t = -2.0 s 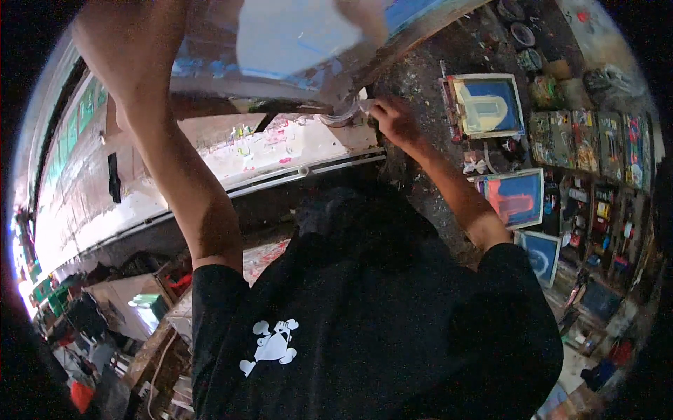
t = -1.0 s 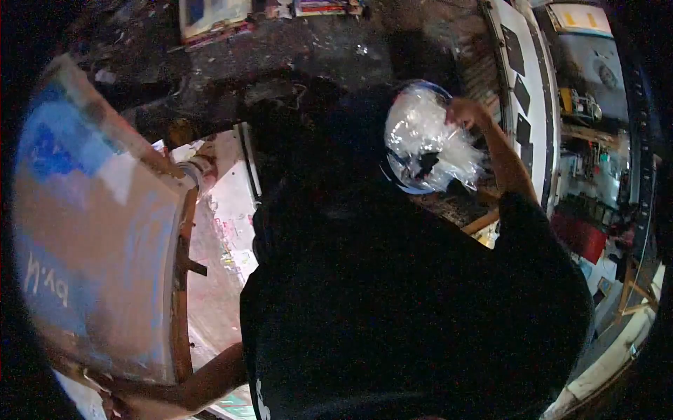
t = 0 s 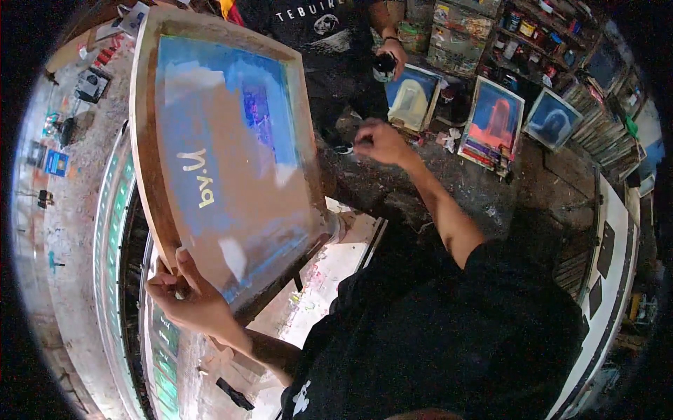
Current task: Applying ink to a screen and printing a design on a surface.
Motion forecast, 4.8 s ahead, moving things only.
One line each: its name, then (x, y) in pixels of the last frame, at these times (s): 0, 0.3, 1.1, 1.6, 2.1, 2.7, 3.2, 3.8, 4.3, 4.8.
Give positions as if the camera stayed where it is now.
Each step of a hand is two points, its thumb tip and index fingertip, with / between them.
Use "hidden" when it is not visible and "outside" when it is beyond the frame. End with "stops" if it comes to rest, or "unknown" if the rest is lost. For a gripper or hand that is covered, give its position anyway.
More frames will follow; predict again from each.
wooden screen printing frame: (229, 163) (227, 161) (220, 189) (219, 206) (213, 209) (207, 234) (250, 278) (263, 290) (263, 288) (253, 287)
left hand: (180, 251)/(176, 281) (175, 254)/(177, 285) (168, 256)/(151, 266) (171, 254)/(159, 269) (159, 270)/(153, 282) (174, 290)/(181, 289) (229, 328)/(239, 329) (254, 340)/(263, 345) (256, 336)/(263, 337) (279, 373)/(284, 383)
right hand: (359, 155)/(361, 142) (369, 159)/(370, 146) (436, 227)/(438, 220) (397, 204)/(395, 196) (309, 156)/(294, 170) (272, 153)/(259, 151) (257, 213)/(252, 206) (277, 224)/(276, 222) (282, 230)/(289, 226) (283, 276)/(272, 257)

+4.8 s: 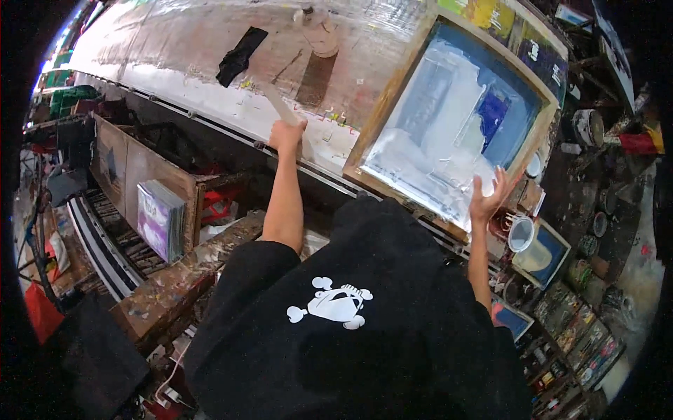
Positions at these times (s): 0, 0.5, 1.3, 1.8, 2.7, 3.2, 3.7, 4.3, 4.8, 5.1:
long white paper strip: (284, 110) (352, 111) (427, 142) (310, 128) stops
small white paper scraper: hidden hidden (476, 168) (466, 191) (456, 193) (446, 210) (452, 147) (473, 97) (439, 156) (436, 192)
left hand: (302, 122)/(285, 128) (335, 124)/(333, 121) (412, 139)/(419, 136) (397, 137)/(388, 130) (452, 190)/(449, 182) (448, 199)/(443, 197) (406, 135)/(398, 130) (397, 94)/(387, 111) stops
right hand: (479, 175)/(501, 168) (424, 146)/(427, 126) (480, 152)/(468, 152) (492, 179)/(483, 172) (454, 200)/(469, 179) (450, 205)/(452, 203) (459, 147)/(462, 143) (479, 104)/(475, 97) (443, 165)/(441, 160) (441, 193)/(443, 187)

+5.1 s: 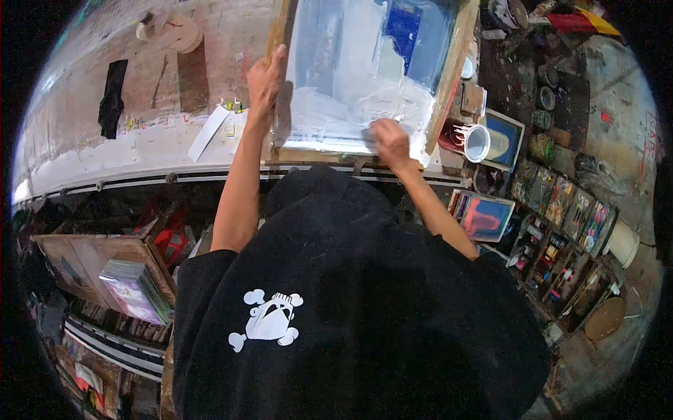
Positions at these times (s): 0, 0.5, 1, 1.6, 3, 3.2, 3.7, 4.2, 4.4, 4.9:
wooden screen printing frame: (368, 61) (364, 67) (373, 66) (364, 75) (364, 66) (362, 73) stops
small white paper scraper: (369, 132) (418, 111) (421, 139) (421, 138) (392, 131) (459, 135) (480, 152) (477, 154) (475, 156) (452, 161)
left hand: (284, 48)/(280, 71) (281, 45)/(276, 69) (291, 36)/(279, 60) (286, 42)/(274, 73) (277, 47)/(272, 72) (272, 47)/(268, 75) (272, 49)/(267, 78) (269, 50)/(266, 73) stops
right hand: (376, 131)/(375, 125) (423, 115)/(423, 108) (422, 143)/(423, 137) (421, 141)/(424, 134) (398, 132)/(397, 122) (465, 138)/(466, 130) (487, 152)/(490, 148) (477, 161)/(478, 156) (474, 167)/(476, 160) (458, 170)/(460, 166)

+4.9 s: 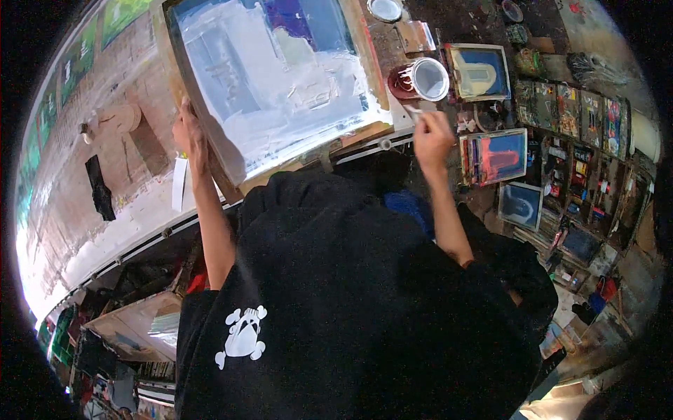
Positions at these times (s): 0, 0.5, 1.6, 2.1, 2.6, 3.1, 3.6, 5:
wooden screen printing frame: (276, 71) (274, 72) (275, 68) (273, 68) (275, 74) (263, 80) (261, 83) (269, 78)
small white paper scraper: (411, 111) (399, 112) (440, 92) (448, 105) (376, 106) (359, 74) (366, 84) (435, 96)
left hand: (185, 100)/(200, 116) (197, 92)/(202, 116) (193, 89)/(196, 111) (190, 92)/(197, 114) (191, 91)/(196, 119) (184, 94)/(190, 112) (192, 92)/(193, 110) (180, 96)/(190, 121)
right hand: (422, 118)/(422, 113) (409, 112)/(406, 107) (444, 101)/(444, 94) (453, 117)/(452, 109) (383, 103)/(382, 102) (364, 77)/(363, 73) (369, 85)/(367, 79) (440, 108)/(438, 101)

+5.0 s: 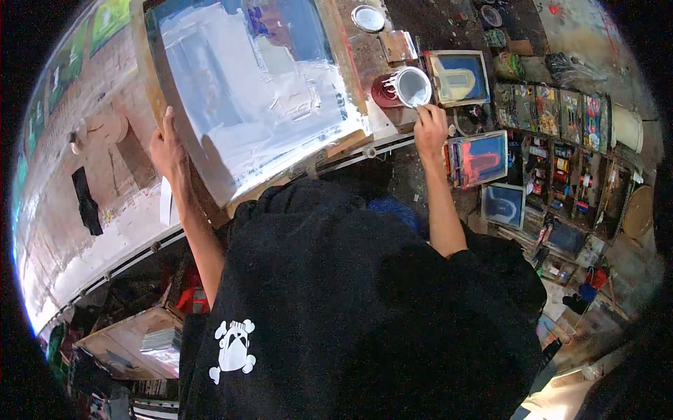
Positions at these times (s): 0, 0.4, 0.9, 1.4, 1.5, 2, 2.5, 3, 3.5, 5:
wooden screen printing frame: (256, 89) (254, 88) (253, 91) (251, 101) (248, 104) (252, 99) (253, 91) (257, 90) (253, 94) (248, 92)
small white paper scraper: (416, 103) (429, 118) (347, 110) (354, 113) (351, 114) (348, 116) (420, 100) (422, 110) (295, 133) (292, 126)
left hand: (168, 107)/(177, 132) (166, 110)/(175, 136) (178, 107)/(177, 123) (184, 104)/(176, 118) (183, 105)/(174, 119) (184, 105)/(175, 119) (175, 108)/(175, 119) (174, 110)/(176, 126) (175, 107)/(179, 125) (170, 114)/(182, 129)
right hand: (422, 115)/(419, 108) (433, 127)/(431, 119) (353, 108)/(353, 108) (358, 116)/(358, 115) (357, 117)/(355, 114) (349, 112)/(347, 108) (429, 106)/(427, 98) (426, 121)/(425, 113) (310, 130)/(309, 124) (294, 126)/(294, 121)

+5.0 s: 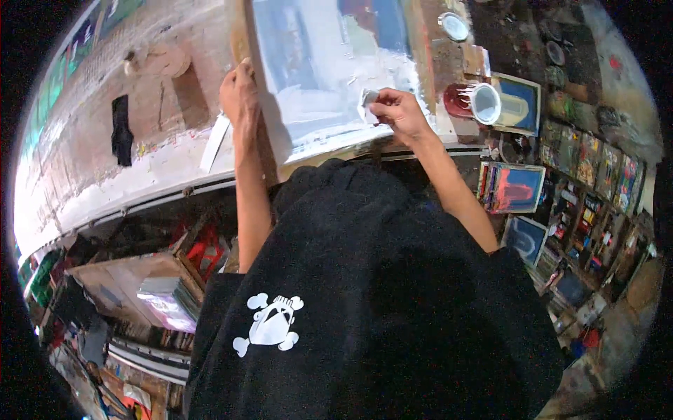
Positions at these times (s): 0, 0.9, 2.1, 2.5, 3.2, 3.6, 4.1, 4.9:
small white paper scraper: (368, 106) (484, 122) (286, 111) (286, 93) (274, 112) (289, 124) (307, 139) (313, 130)
right hand: (370, 107)/(372, 102) (483, 133)/(484, 127) (295, 113)/(296, 110) (294, 95)/(293, 92) (284, 120)/(276, 110) (289, 153)/(282, 149) (315, 139)/(313, 137) (326, 129)/(319, 124)

